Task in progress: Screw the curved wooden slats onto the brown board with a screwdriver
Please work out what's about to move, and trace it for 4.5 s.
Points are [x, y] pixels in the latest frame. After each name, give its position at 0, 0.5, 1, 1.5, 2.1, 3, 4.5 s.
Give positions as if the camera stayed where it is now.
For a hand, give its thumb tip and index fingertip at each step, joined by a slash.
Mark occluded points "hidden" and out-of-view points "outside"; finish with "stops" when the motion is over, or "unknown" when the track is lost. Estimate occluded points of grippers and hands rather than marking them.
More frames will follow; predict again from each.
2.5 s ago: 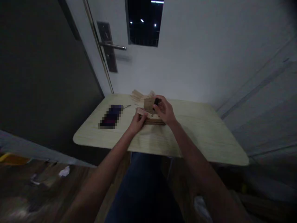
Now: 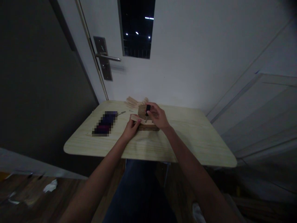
right hand: [146, 112]/[145, 105] [144, 113]/[143, 105] [145, 111]/[142, 105] [146, 109]/[141, 106] [144, 108]/[144, 109] [143, 107]/[144, 107] [147, 110]/[150, 109]

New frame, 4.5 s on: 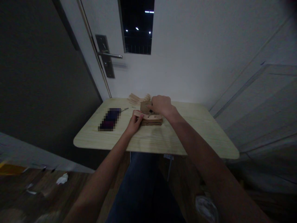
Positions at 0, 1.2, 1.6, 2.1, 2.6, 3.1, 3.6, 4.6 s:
black-handled screwdriver: [151, 110] [148, 109] [150, 107] [148, 106] [148, 106] [148, 105] [146, 104] [149, 105]
right hand: [149, 106]/[152, 104] [146, 105]/[146, 105] [148, 110]/[148, 106] [144, 105]/[147, 102] [144, 106]/[145, 104] [146, 109]/[147, 109] [145, 104]/[143, 103] [143, 106]/[148, 101]

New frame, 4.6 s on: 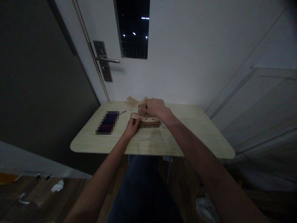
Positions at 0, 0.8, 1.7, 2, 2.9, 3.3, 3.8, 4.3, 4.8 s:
right hand: [141, 109]/[146, 104] [143, 108]/[146, 105] [143, 107]/[146, 104] [139, 107]/[141, 108] [144, 108]/[142, 104] [141, 106]/[144, 104] [144, 110]/[141, 107] [146, 112]/[141, 104] [147, 112]/[141, 103]

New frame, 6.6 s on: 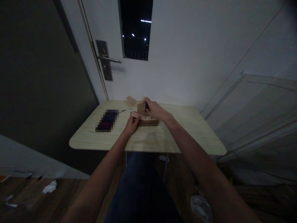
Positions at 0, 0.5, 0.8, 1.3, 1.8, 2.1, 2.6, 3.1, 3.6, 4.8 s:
left hand: [141, 116]/[138, 115] [141, 116]/[138, 115] [141, 116]/[138, 115] [141, 116]/[138, 116] [141, 116]/[138, 116] [141, 116]/[139, 116] [141, 117]/[132, 107] [147, 109]/[142, 105] [146, 110]/[148, 101] [151, 109]/[153, 102]
right hand: [146, 110]/[142, 105] [143, 112]/[142, 104] [143, 110]/[141, 104] [141, 112]/[143, 106] [144, 112]/[142, 108] [142, 113]/[145, 110] [141, 113]/[144, 112] [142, 111]/[140, 110] [148, 117]/[149, 113] [152, 114]/[154, 112]

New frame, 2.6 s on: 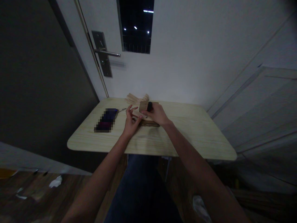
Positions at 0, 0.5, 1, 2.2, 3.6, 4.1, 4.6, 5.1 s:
left hand: [142, 117]/[133, 105] [148, 109]/[143, 104] [147, 109]/[149, 99] [152, 108]/[155, 101] [151, 107]/[155, 103] [150, 106]/[151, 100] [153, 105]/[154, 101] [152, 105]/[154, 102]
right hand: [142, 112]/[146, 112] [143, 110]/[141, 109] [150, 116]/[151, 113] [154, 114]/[156, 111] stops

